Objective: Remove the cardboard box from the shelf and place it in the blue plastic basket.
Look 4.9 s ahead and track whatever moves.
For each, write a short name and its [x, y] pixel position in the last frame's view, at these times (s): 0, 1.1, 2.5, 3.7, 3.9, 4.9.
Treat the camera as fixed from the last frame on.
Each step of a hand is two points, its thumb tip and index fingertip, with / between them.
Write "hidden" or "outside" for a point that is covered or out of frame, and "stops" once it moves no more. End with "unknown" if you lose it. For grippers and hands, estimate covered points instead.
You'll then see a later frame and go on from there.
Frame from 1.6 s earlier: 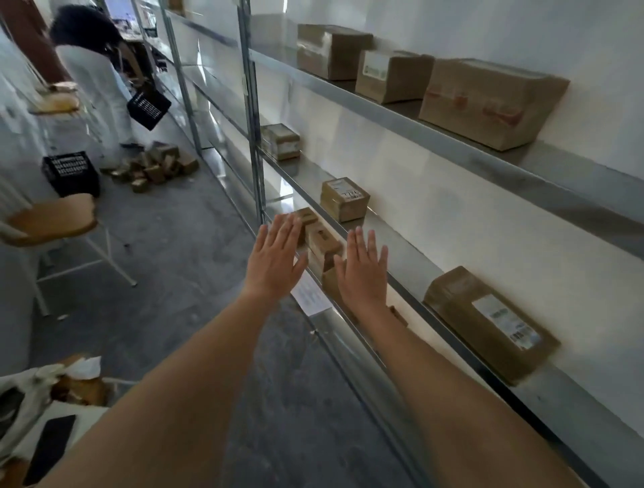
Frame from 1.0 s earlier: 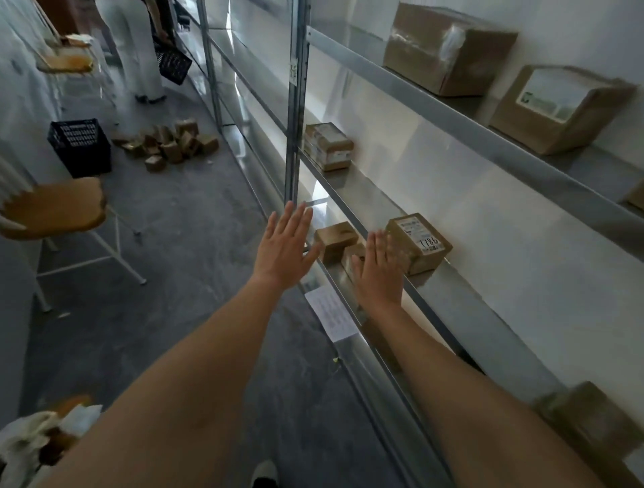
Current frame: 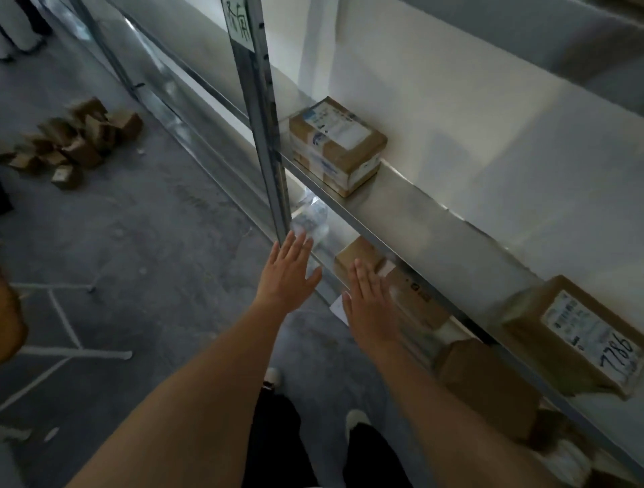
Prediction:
long taped cardboard box with printed logo: [415, 297] [415, 297] [415, 297] [416, 309] [411, 312] [399, 305]
left hand: [321, 264]/[308, 232] [333, 254]/[332, 251] [328, 253]/[339, 242] [381, 276]/[392, 274] [383, 275]/[395, 275] [394, 295]/[394, 276]
right hand: [345, 294]/[356, 270] [359, 272]/[371, 280] [348, 267]/[356, 259] [453, 320]/[441, 322] [450, 325]/[440, 328] [431, 331]/[448, 333]

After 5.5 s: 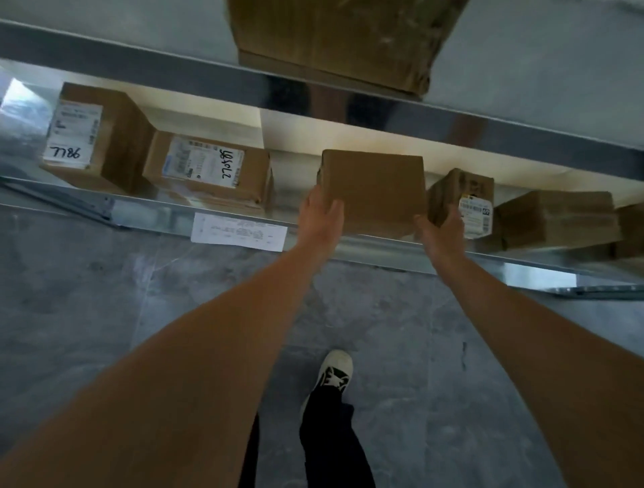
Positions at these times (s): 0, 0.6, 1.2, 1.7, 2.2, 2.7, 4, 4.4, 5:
large cardboard box with handwritten shipping label: [372, 193] [371, 199] [360, 222] [337, 199] [308, 193] stops
small narrow cardboard box: [465, 203] [465, 203] [465, 203] [465, 203] [465, 203] [474, 215] [458, 212] stops
flat cardboard box with two labels: [556, 220] [556, 220] [556, 220] [556, 220] [556, 220] [556, 220] [555, 217] [548, 227] [587, 242]
left hand: [339, 202]/[329, 185] [315, 179]/[326, 171] [326, 198]/[330, 198] [325, 194]/[322, 180] [439, 184]/[436, 178] [462, 233]/[462, 226] [555, 222]/[535, 217] [543, 242]/[548, 241] [581, 235]/[593, 238]
right hand: [414, 214]/[447, 205] [452, 180]/[435, 190] [430, 212]/[425, 210] [380, 213]/[382, 198] [505, 207]/[509, 212] [498, 240]/[479, 236] [624, 216]/[638, 212] [630, 228]/[611, 231] outside

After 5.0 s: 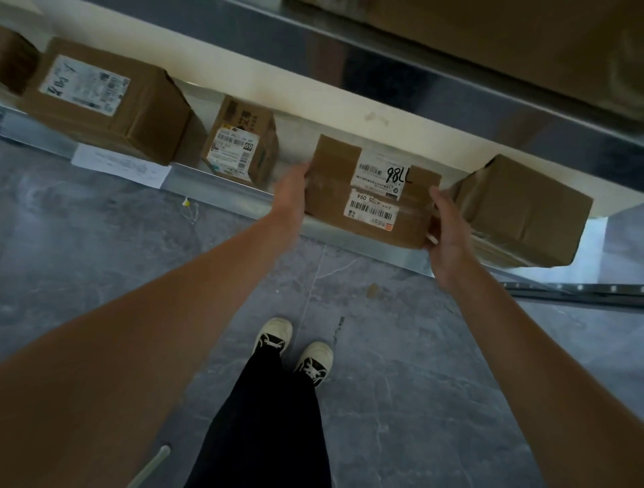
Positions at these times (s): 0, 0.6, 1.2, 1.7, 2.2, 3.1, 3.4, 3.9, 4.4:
flat cardboard box with two labels: [371, 192] [340, 174] [334, 173] stops
cardboard box with white 超期 note: [523, 213] [523, 213] [523, 213] [498, 206] [491, 219] [482, 223] [483, 237] [475, 261] [500, 291]
left hand: [310, 165]/[324, 170] [292, 182]/[288, 142] [414, 221]/[413, 198] [485, 219]/[470, 222] [479, 192]/[485, 198] [546, 192]/[524, 194] [533, 223]/[507, 212] [499, 254]/[481, 240] [620, 319]/[558, 280]
right hand: [424, 189]/[418, 197] [373, 212]/[386, 186] [492, 226]/[508, 210] [568, 249]/[558, 255] [633, 236]/[594, 240] [576, 266]/[529, 267] [552, 289]/[523, 286] [570, 294]/[524, 285] outside/[601, 348]

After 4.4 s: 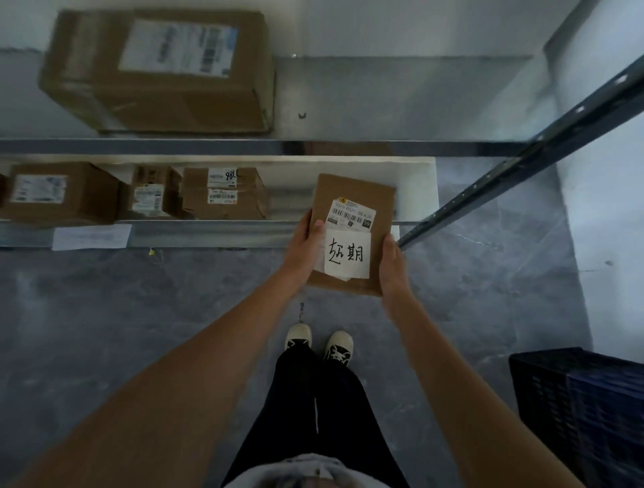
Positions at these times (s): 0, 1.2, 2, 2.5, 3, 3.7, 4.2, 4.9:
cardboard box with white 超期 note: [349, 233] [516, 268] outside outside outside outside outside outside
left hand: [325, 219]/[317, 211] [514, 231]/[509, 207] outside outside outside outside outside outside
right hand: [386, 235]/[368, 242] [613, 311]/[564, 290] outside outside outside outside outside outside

